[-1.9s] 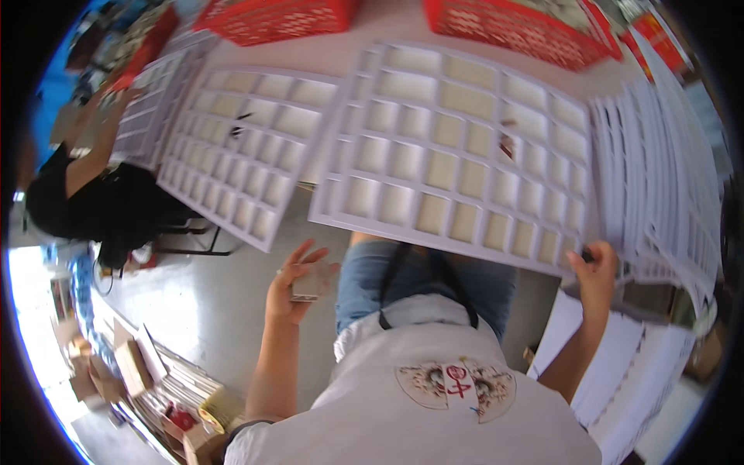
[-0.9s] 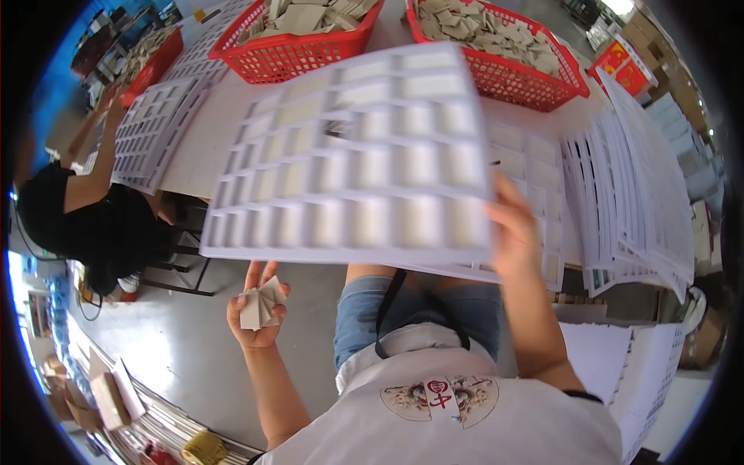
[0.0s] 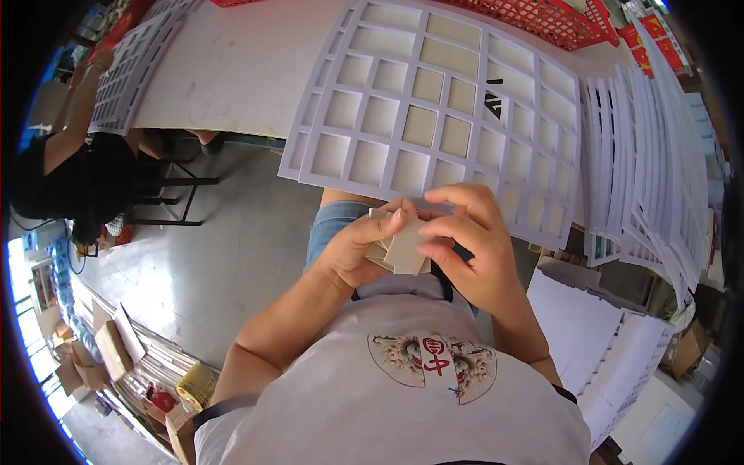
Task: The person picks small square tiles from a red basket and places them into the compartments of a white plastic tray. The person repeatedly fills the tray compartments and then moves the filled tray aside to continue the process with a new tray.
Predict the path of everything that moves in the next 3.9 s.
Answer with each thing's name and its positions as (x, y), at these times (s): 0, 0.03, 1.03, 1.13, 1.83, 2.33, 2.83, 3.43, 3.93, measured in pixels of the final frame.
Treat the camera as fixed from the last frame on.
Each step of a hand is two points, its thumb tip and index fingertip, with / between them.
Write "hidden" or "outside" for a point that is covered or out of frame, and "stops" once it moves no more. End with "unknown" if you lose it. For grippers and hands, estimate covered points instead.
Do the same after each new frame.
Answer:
small stack of beige tiles: (398, 244) (398, 244) (383, 239) (384, 239) (385, 240) (389, 244) (407, 250) (412, 250) (424, 267)
beige square tile: (407, 246) (407, 246) (414, 159) (409, 166) (412, 161) (409, 171) stops
beige square tile: hidden hidden hidden hidden hidden (399, 241) (461, 173) (448, 180) (448, 180)
left hand: (394, 210)/(422, 212) (393, 208)/(421, 213) (393, 222)/(414, 216) (391, 219)/(415, 214) (388, 216)/(417, 213) (385, 213)/(421, 215) (416, 244)/(441, 226) (429, 233)/(449, 229) (443, 264)/(468, 246)
right hand: (421, 249)/(421, 216) (419, 248)/(420, 217) (424, 159)/(423, 143) (421, 163)/(418, 146) (415, 165)/(419, 148) (420, 215)/(415, 185) (469, 166)/(469, 158) (442, 223)/(446, 203) (502, 183)/(501, 176)

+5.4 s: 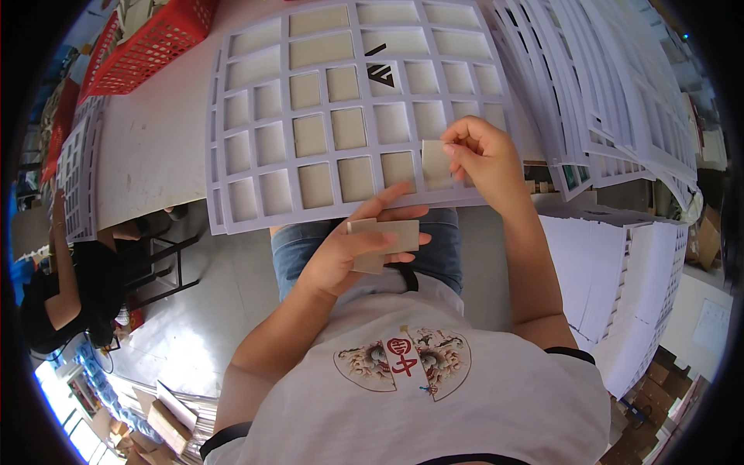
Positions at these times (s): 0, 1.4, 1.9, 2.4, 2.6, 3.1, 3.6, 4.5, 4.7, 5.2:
white compartment tray: hidden (153, 181) (153, 181) (153, 181) (153, 181) (153, 181) (185, 166) (355, 105) stops
small stack of beige tiles: (381, 242) (399, 239) (425, 252) (397, 256) (402, 254) (217, 283) (204, 263) (175, 206) (172, 206) (178, 198)
beige square tile: (437, 160) (431, 177) (431, 177) (431, 177) (431, 177) (431, 177) (431, 177) hidden hidden hidden
beige square tile: hidden hidden (446, 226) (500, 165) (496, 174) (501, 178) (501, 178) hidden hidden hidden
left hand: (393, 236)/(408, 190) (421, 215)/(437, 205) (432, 230)/(455, 235) (396, 194)/(438, 220) (397, 193)/(440, 218) (194, 261)/(209, 250) (198, 285)/(197, 252) (174, 221)/(153, 179) (171, 208)/(158, 183) (175, 201)/(164, 182)
right hand: (449, 150)/(447, 147) (481, 184)/(472, 172) (469, 221)/(472, 212) (510, 160)/(506, 151) (506, 176)/(500, 157) (494, 175)/(496, 153) (243, 211)/(261, 118) outside outside outside

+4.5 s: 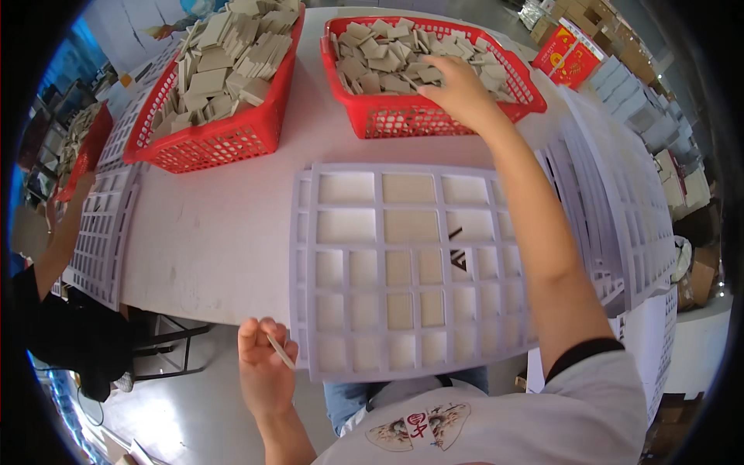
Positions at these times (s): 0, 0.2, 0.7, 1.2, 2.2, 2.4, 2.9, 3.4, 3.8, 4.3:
small stack of beige tiles: (280, 350) (256, 338) (252, 325) (255, 330) (261, 324) (263, 323) (254, 223) hidden hidden hidden
handful of beige tiles: hidden hidden hidden hidden (390, 52) (391, 36) (439, 23) (418, 43) (398, 38) (351, 20)
left hand: (279, 363)/(251, 318) (257, 341)/(234, 308) (249, 327)/(231, 302) (251, 331)/(234, 310) (260, 324)/(247, 305) (261, 324)/(249, 302) (245, 231)/(256, 216) (416, 39)/(390, 33) (419, 43)/(412, 47) (378, 33)/(376, 36)
right hand: (424, 95)/(429, 62) (401, 77)/(406, 38) (405, 71)/(398, 39) (398, 61)/(394, 40) (394, 44)/(392, 32) (401, 40)/(402, 16) (442, 21)/(445, 20) (436, 49)/(430, 47) (419, 50)/(417, 50) (454, 129)/(465, 131)

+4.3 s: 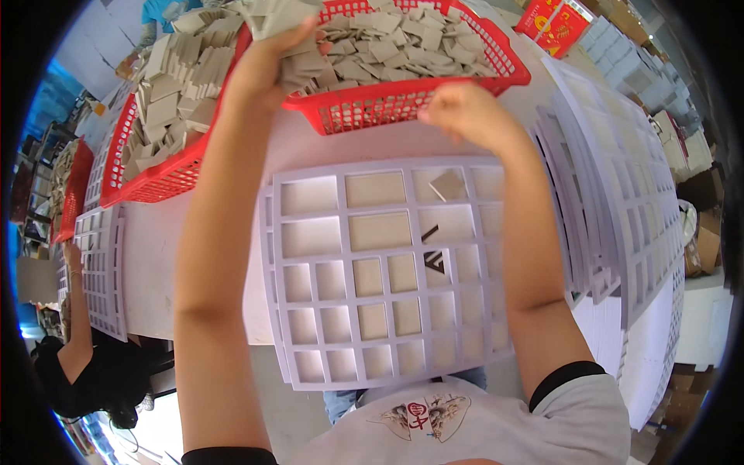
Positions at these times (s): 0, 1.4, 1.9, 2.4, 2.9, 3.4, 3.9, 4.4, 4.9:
handful of beige tiles: (279, 16) (372, 399) (375, 399) (387, 406) (406, 422) (405, 416) (440, 392) (437, 379) (464, 396)
beige square tile: hidden (386, 388) (406, 401) (412, 357) stops
beige square tile: hidden hidden hidden hidden hidden hidden (448, 389) (470, 341) (475, 347)
beige square tile: hidden hidden hidden hidden hidden hidden hidden (423, 366) (483, 351)
left hand: (310, 24)/(314, 26) (393, 428)/(383, 390) (396, 423)/(391, 381) (405, 431)/(407, 394) (422, 440)/(425, 409) (426, 444)/(426, 399) (455, 418)/(455, 391) (453, 408)/(451, 371) (470, 417)/(475, 387)
right hand: (421, 114)/(435, 114) (396, 392)/(392, 382) (418, 384)/(422, 374) (422, 337)/(425, 329) (456, 329)/(455, 321) (431, 364)/(428, 352) (459, 385)/(458, 382) (479, 334)/(477, 325) (499, 351)/(500, 343)

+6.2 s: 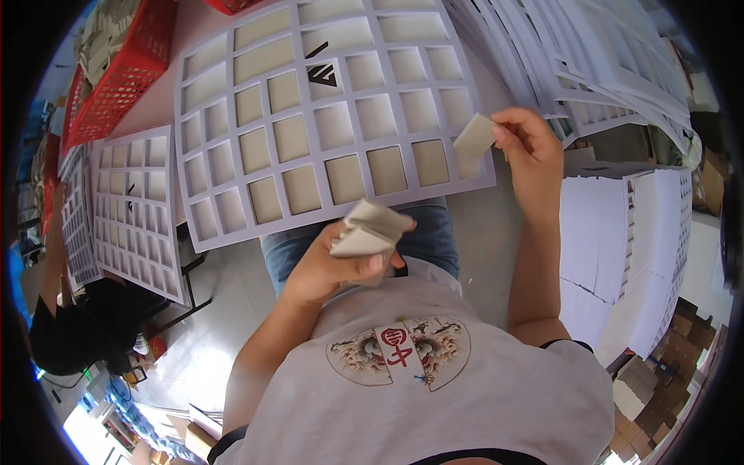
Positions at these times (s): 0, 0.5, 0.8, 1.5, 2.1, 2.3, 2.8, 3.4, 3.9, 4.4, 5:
white compartment tray: (133, 209) (133, 209) (133, 209) (133, 209) (119, 212) (172, 154) (296, 121) stops
handful of beige tiles: (370, 235) (364, 226) (365, 220) (171, 306) (159, 379) (153, 369) (298, 259) (298, 272) (290, 272) (306, 264) (306, 269)
beige square tile: (474, 139) (470, 150) (474, 139) (430, 180) (430, 180) hidden hidden hidden hidden hidden hidden
beige square tile: hidden hidden hidden hidden hidden hidden hidden hidden hidden (292, 188) (291, 207)
left hand: (384, 259)/(401, 217) (378, 246)/(394, 205) (380, 235)/(397, 197) (178, 320)/(173, 282) (158, 386)/(142, 360) (162, 383)/(142, 341) (317, 293)/(325, 254) (321, 289)/(320, 258) (313, 285)/(315, 257) (330, 285)/(330, 250) (329, 284)/(331, 255)
right hand: (488, 137)/(487, 126) (488, 143)/(481, 129) (494, 129)/(484, 122) (295, 230)/(280, 206) (143, 261)/(144, 243) (264, 147)/(250, 109) (374, 176)/(357, 145) (267, 197)/(263, 189) (287, 249)/(275, 240) (298, 174)/(284, 156) (314, 246)/(310, 238)

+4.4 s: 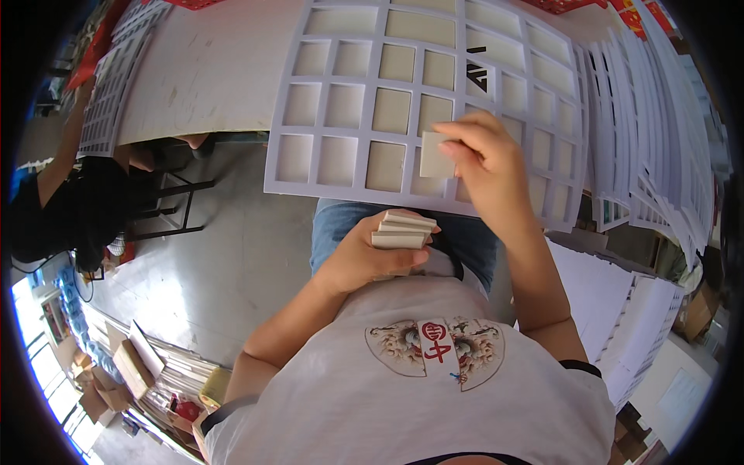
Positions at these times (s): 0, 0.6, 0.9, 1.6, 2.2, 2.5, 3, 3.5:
handful of beige tiles: (402, 231) (408, 236) (419, 225) (426, 229) (431, 229) (429, 224) (447, 247) (463, 251)
beige square tile: (437, 155) (430, 172) stops
beige square tile: hidden hidden (448, 210) (501, 164) (475, 180) stops
beige square tile: hidden hidden hidden hidden hidden (444, 218) (528, 190) (508, 189)
left hand: (425, 261)/(430, 228) (433, 259)/(434, 233) (447, 237)/(448, 222) (442, 242)/(440, 231) (446, 246)/(443, 234) (444, 243)/(441, 230) (476, 262)/(474, 246) (471, 258)/(471, 244)
right hand: (448, 146)/(445, 124) (439, 218)/(442, 208) (463, 206)/(466, 199) (512, 178)/(516, 147) (484, 178)/(487, 161) (480, 191)/(480, 169) (522, 191)/(525, 172) (511, 188)/(513, 171)

